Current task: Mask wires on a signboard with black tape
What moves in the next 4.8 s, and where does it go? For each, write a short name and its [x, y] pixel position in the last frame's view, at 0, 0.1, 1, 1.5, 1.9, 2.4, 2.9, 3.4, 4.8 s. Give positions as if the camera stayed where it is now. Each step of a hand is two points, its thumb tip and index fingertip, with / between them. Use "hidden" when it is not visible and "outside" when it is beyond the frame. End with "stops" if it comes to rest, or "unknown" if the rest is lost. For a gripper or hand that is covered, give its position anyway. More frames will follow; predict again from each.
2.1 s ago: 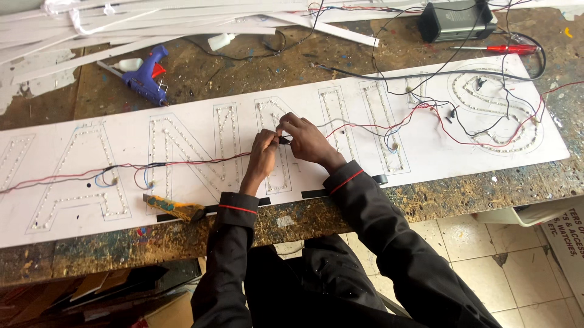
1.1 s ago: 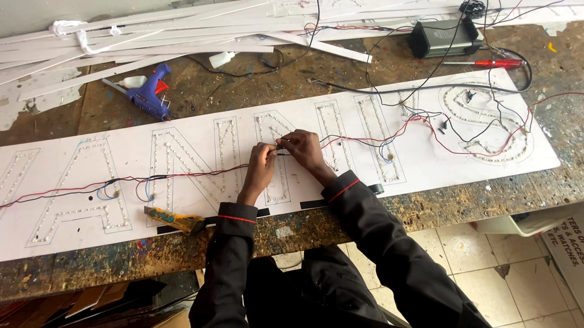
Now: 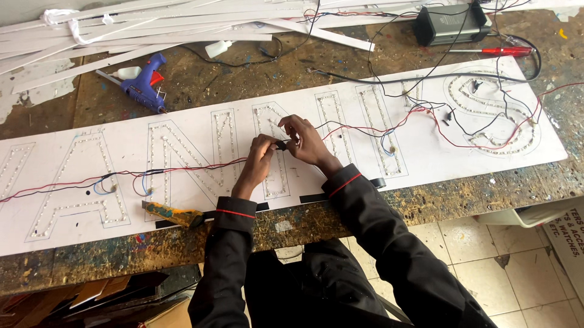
right hand: [293, 143]/[279, 125] [292, 146]/[278, 129] [277, 133]/[280, 135] [277, 134]/[278, 133] [283, 137]/[280, 117] [278, 145]/[275, 139] [277, 143]/[276, 141] [282, 135]/[277, 131] [277, 143]/[279, 145]

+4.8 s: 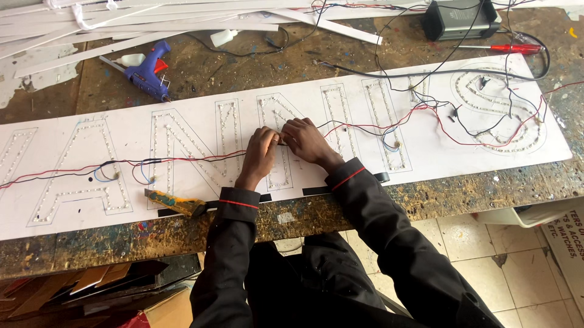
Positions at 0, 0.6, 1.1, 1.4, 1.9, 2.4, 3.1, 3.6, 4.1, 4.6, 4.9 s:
short piece of black tape: [280, 141] [276, 142] [274, 143] [277, 141] [277, 140] [280, 141] [278, 149] [272, 151] stops
red and black wires: [280, 144] [280, 143] [276, 144] [278, 144] [278, 144] [283, 148] [299, 152] stops
left hand: [277, 136]/[280, 140] [276, 148]/[279, 132] [274, 147]/[278, 140] [280, 144]/[278, 142] [281, 141]/[278, 141] [284, 145]/[281, 145] [270, 149]/[269, 138] [257, 195]/[258, 197] [254, 193]/[260, 193] stops
right hand: [282, 135]/[283, 138] [288, 124]/[289, 124] [279, 140]/[284, 139] [280, 138]/[284, 140] [276, 135]/[282, 136] [277, 133]/[283, 136] [268, 162]/[269, 149] [279, 181]/[272, 167] [280, 181]/[273, 172] stops

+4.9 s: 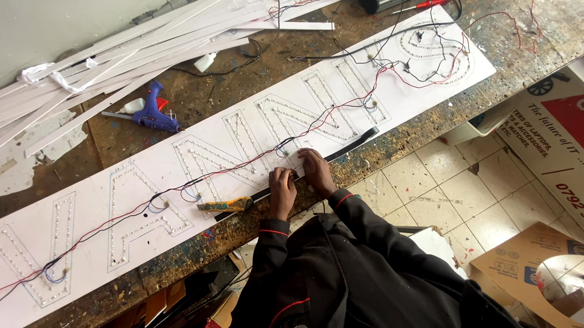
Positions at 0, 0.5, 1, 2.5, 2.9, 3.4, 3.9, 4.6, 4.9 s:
short piece of black tape: [293, 175] [295, 177] [295, 176] [295, 176] [305, 170] [339, 139] [383, 101] [389, 78] [379, 78]
red and black wires: [294, 138] [294, 138] [294, 138] [294, 138] [294, 138] [294, 138] [294, 138] [310, 129] [313, 131]
left hand: [289, 176]/[294, 175] [288, 176]/[295, 172] [294, 172]/[295, 174] [293, 167]/[295, 171] [302, 161]/[304, 164] [337, 130]/[339, 134] [370, 84]/[371, 89] [382, 80]/[378, 83] [386, 79]/[385, 81]
right hand: [305, 162]/[300, 159] [305, 161]/[300, 158] [306, 162]/[300, 158] [302, 171]/[296, 169] [311, 165]/[308, 173] [347, 140]/[349, 139] [390, 98]/[391, 101] [395, 74]/[394, 79] [387, 74]/[385, 78]

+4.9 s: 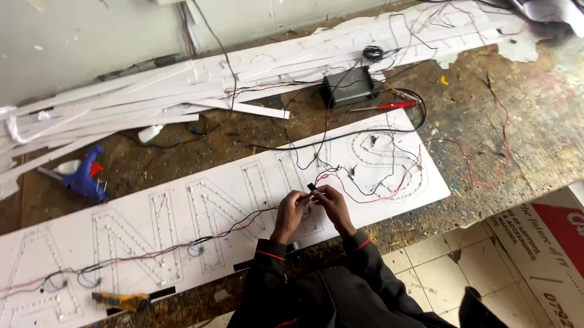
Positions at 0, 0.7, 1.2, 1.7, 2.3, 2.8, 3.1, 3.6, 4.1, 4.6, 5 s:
short piece of black tape: [312, 188] [314, 191] [305, 198] [306, 200] [306, 202] [310, 205] [305, 204] [300, 195] [298, 193] [304, 192] [300, 201]
left hand: [309, 198]/[309, 199] [302, 200]/[304, 203] [302, 201]/[301, 195] [302, 202]/[305, 199] [301, 201]/[305, 199] [301, 201]/[306, 201] [297, 201]/[304, 199] [302, 203]/[297, 198] [301, 202]/[302, 197] [301, 199]/[304, 197] [297, 195]/[305, 195]
right hand: [312, 193]/[312, 194] [315, 193]/[314, 194] [307, 202]/[305, 201] [307, 203]/[305, 202] [305, 206]/[306, 210] [322, 194]/[311, 193] [304, 203]/[305, 201] [299, 192]/[299, 191] [295, 192]/[296, 191] [311, 190]/[303, 185] [304, 197]/[301, 196]

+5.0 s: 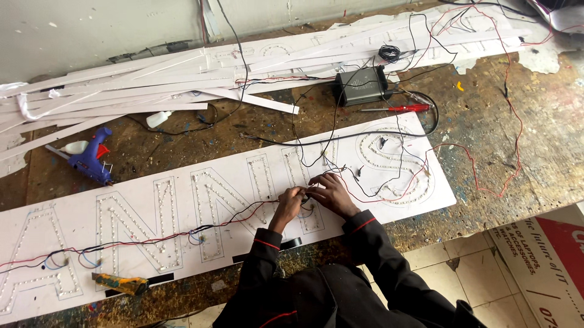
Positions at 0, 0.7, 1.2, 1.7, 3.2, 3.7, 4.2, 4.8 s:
short piece of black tape: [306, 195] [308, 191] [307, 185] [306, 186] [309, 184] [307, 182] [310, 189] [306, 187]
right hand: [309, 191]/[307, 190] [306, 186]/[306, 186] [303, 184]/[304, 183] [306, 179]/[305, 174] [305, 180]/[306, 182] [305, 182]/[307, 179] [317, 189]/[310, 181] [305, 183]/[309, 184]

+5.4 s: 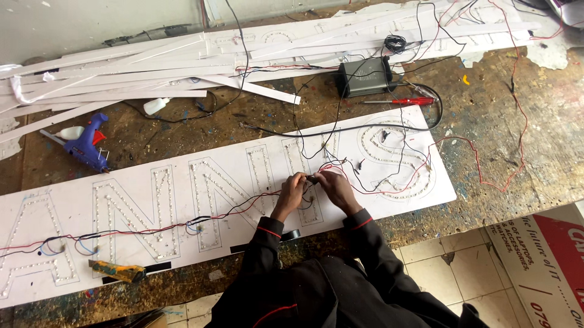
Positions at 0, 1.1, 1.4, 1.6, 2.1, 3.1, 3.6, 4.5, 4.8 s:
right hand: [311, 178]/[314, 184] [306, 175]/[310, 173] [307, 175]/[307, 173] [311, 173]/[311, 159] [314, 180]/[310, 178] [312, 180]/[314, 179] [310, 179]/[311, 178] [308, 181]/[309, 179] [310, 182]/[313, 185]

